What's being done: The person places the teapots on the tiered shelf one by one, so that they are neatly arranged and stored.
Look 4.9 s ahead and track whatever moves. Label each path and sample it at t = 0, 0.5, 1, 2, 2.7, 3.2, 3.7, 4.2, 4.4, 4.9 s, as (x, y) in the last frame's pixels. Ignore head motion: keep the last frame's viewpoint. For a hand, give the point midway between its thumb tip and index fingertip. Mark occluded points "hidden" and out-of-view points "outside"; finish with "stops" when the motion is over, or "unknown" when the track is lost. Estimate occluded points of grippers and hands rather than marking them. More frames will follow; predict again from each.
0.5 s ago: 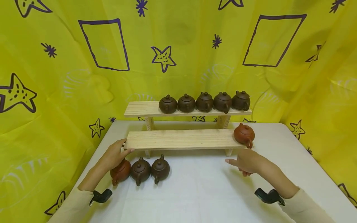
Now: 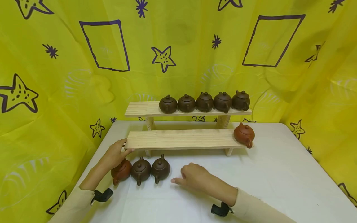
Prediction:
dark brown clay teapot: (160, 169) (160, 168) (162, 170) (170, 165) (206, 139) (223, 134) stops
right hand: (183, 183) (164, 186) (172, 183) (181, 176) (215, 153) (229, 147) (230, 145) (231, 145) (231, 145) (227, 157)

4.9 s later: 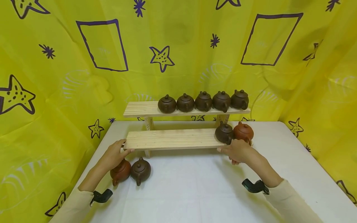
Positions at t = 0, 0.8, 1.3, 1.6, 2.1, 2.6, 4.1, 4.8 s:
dark brown clay teapot: (141, 170) (141, 170) (140, 170) (141, 174) (139, 174) (145, 174) (204, 134) (205, 134)
right hand: (227, 156) (163, 183) (146, 187) (155, 182) (153, 182) (160, 181) (209, 145) (211, 144)

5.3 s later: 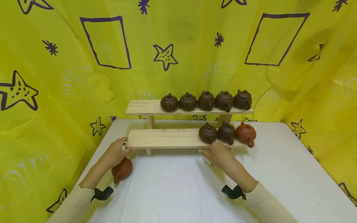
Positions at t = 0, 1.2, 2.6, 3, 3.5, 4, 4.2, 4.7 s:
red clay teapot: (122, 168) (122, 168) (126, 174) (140, 171) (165, 146) (184, 136) (186, 135) (187, 134)
right hand: (207, 157) (122, 188) (140, 181) (154, 179) (176, 159) (190, 149) (191, 148) (191, 145)

